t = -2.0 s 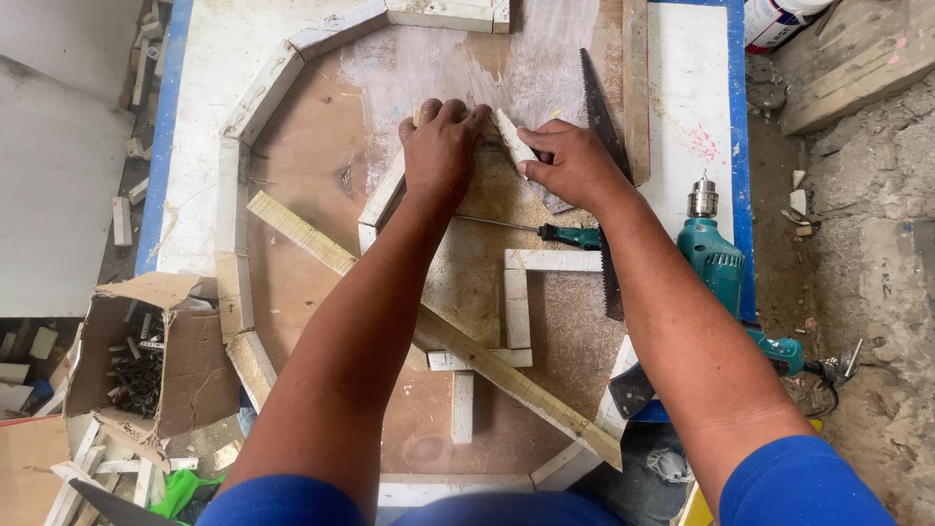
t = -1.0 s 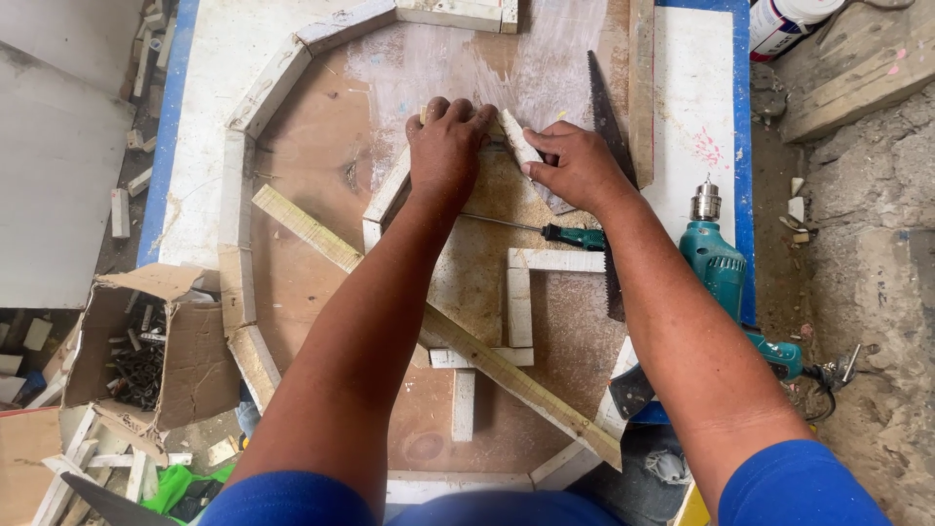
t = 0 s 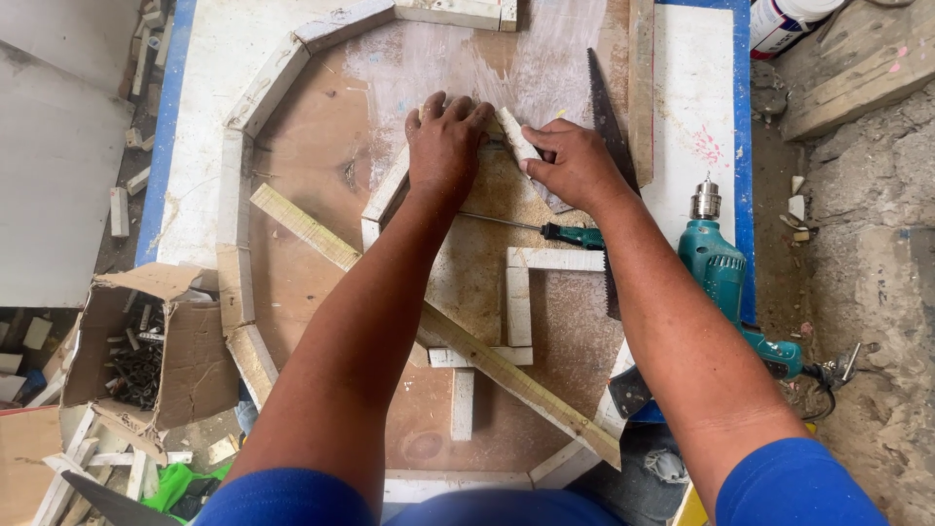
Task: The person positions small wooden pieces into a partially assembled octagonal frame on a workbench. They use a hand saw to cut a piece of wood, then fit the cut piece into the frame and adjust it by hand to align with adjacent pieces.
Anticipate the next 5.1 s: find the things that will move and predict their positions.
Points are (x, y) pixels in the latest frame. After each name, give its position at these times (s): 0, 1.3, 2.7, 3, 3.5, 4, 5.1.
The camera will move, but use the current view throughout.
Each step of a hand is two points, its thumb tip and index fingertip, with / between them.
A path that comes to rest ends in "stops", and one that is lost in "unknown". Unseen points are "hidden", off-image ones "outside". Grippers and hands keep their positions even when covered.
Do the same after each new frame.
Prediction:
left hand: (475, 131)/(487, 109) (466, 155)/(478, 140) (469, 165)/(505, 123) (466, 164)/(504, 123) (470, 164)/(504, 124) (469, 165)/(504, 123) (460, 165)/(503, 122)
right hand: (523, 164)/(523, 127) (526, 170)/(519, 138) (548, 447)/(545, 404) (554, 430)/(547, 406) stops

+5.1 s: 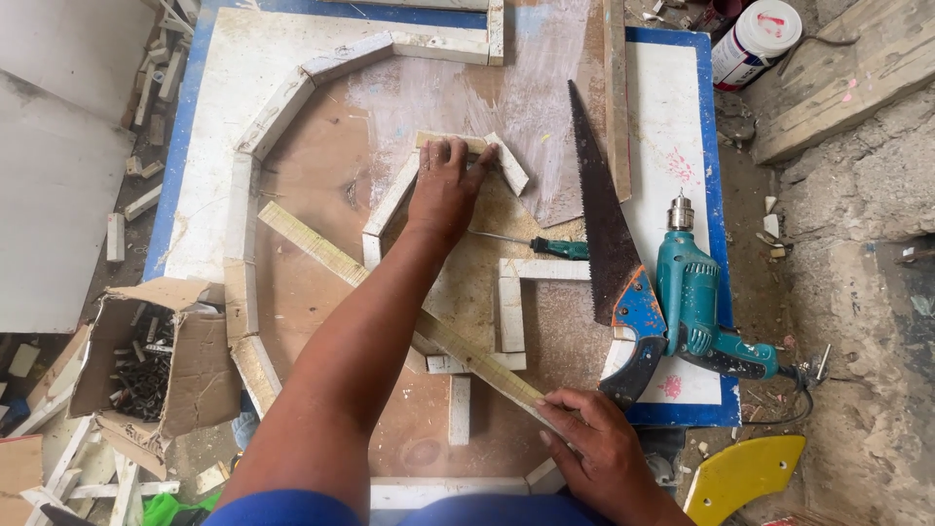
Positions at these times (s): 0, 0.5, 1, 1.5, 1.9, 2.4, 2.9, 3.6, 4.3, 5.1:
hand saw with blue and black handle: (612, 257) (614, 261) (614, 246) (718, 78) (440, 96) (408, 151) (434, 122) (457, 107) stops
right hand: (544, 430)/(539, 400) (630, 334)/(650, 283) (639, 308)/(645, 294) (698, 192)/(712, 164) (530, 75)/(529, 62) (489, 68)/(462, 71) (512, 41)/(491, 45) (524, 19)/(499, 32) (516, 25)/(486, 34) (518, 15)/(481, 27)

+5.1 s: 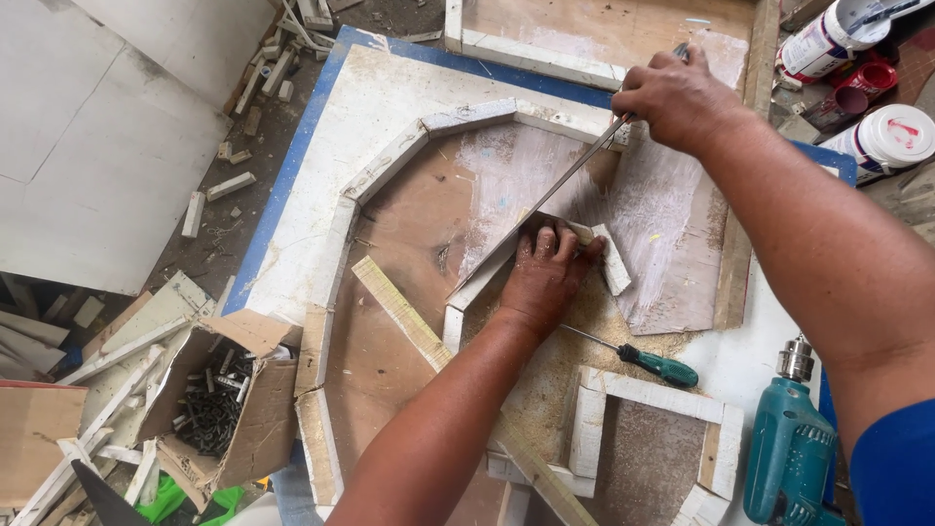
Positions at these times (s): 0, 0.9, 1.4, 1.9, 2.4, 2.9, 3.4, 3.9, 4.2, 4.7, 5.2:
hand saw with blue and black handle: (560, 183) (548, 197) (559, 186) (559, 187) (550, 194) (555, 192) (562, 178) outside (874, 443) (778, 442) (853, 507)
short bare wood piece: (561, 225) (561, 226) (561, 227) (560, 226) (561, 224) (561, 224) (559, 225) (578, 232) (560, 201) (449, 434) (533, 443)
left hand: (565, 268)/(601, 238) (567, 268)/(599, 239) (568, 265)/(601, 238) (571, 266)/(599, 238) (568, 265)/(600, 238) (567, 267)/(601, 237) (562, 270)/(603, 241) (547, 245)/(584, 204) (567, 205)/(584, 196) (496, 448)/(456, 444) (504, 454)/(514, 446)
right hand: (658, 110)/(614, 114) (642, 126)/(609, 132) (644, 125)/(608, 124) (649, 124)/(611, 122) (655, 126)/(613, 129) (649, 127)/(619, 129) (647, 135)/(626, 135) (928, 385)/outside outside/(833, 518) outside/(773, 455) outside

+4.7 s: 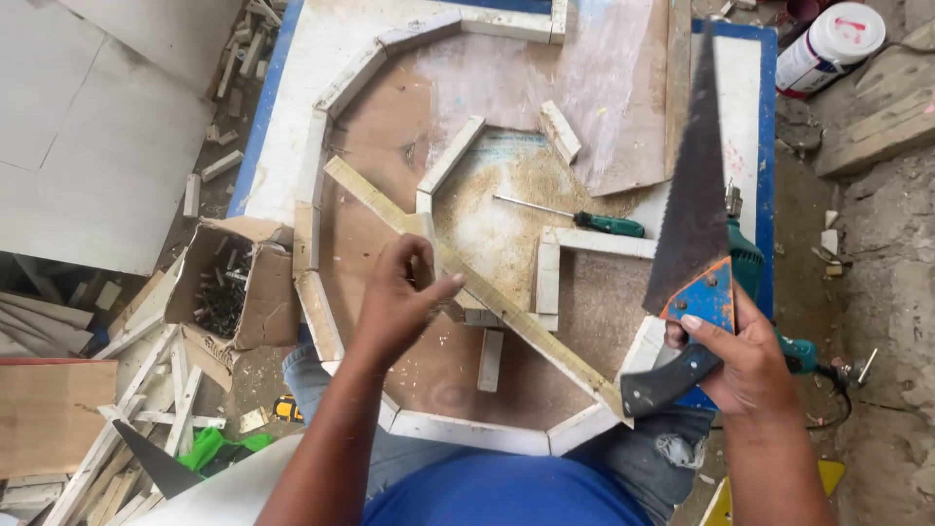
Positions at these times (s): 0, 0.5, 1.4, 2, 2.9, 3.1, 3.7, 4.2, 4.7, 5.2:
hand saw with blue and black handle: (695, 241) (754, 274) (805, 226) (690, 255) (628, 273) (625, 278) (573, 268) (599, 336) (581, 301) (565, 265)
short bare wood piece: (419, 269) (500, 290) (526, 223) (565, 246) (522, 261) (528, 268) (543, 267) stops
long yellowish wooden strip: (476, 286) (476, 286) (493, 230) stops
left hand: (461, 280)/(426, 274) (476, 304)/(483, 292) (524, 265)/(510, 215) (570, 271)/(559, 244) (504, 232)/(537, 248) (522, 239)/(529, 245) (543, 239)/(537, 277) stops
right hand: (694, 316)/(698, 260) (734, 360)/(741, 322) (765, 368)/(817, 281) (693, 387)/(677, 375) (647, 397)/(663, 342) (644, 401)/(660, 346) (605, 396)/(621, 337) (651, 481)/(663, 416) (633, 427)/(638, 371) (614, 380)/(610, 331)

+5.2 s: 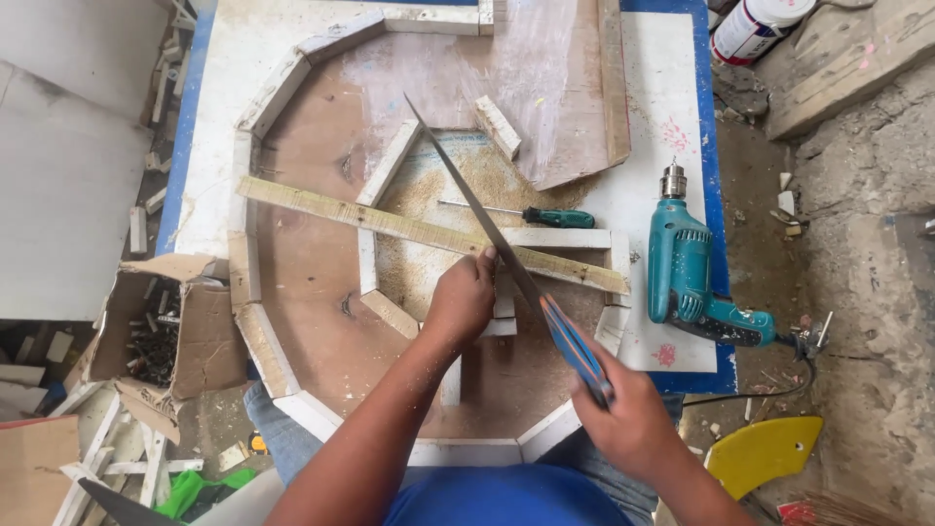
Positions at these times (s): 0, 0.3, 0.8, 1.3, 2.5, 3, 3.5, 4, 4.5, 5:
hand saw with blue and black handle: (514, 266) (541, 308) (551, 327) (566, 352) (556, 335) (549, 325) (536, 312) (508, 270) (502, 253) (500, 249)
right hand: (575, 379)/(568, 327) (607, 434)/(599, 378) (615, 447)/(606, 387) (636, 491)/(629, 420) (616, 465)/(615, 396) (613, 438)/(614, 377) (602, 427)/(592, 364) (571, 381)/(554, 317) (564, 365)/(547, 302) (556, 364)/(547, 305)

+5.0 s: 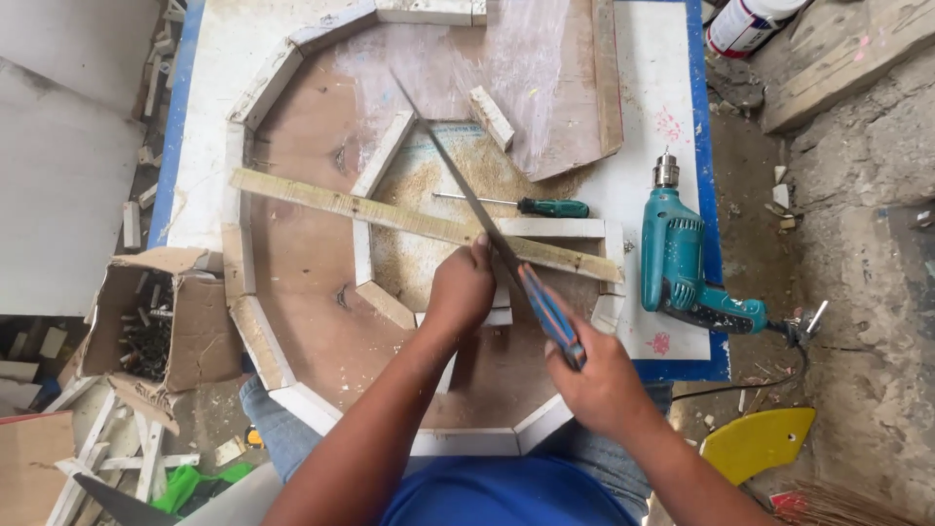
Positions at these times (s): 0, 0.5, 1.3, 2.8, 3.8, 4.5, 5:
hand saw with blue and black handle: (494, 234) (488, 221) (563, 358) (542, 326) (483, 225) (508, 266) (481, 216)
right hand: (549, 348)/(540, 290) (548, 335)/(532, 278) (639, 490)/(623, 414) (594, 451)/(601, 393) (536, 336)/(530, 282) (560, 381)/(557, 327) (532, 323)/(527, 270)

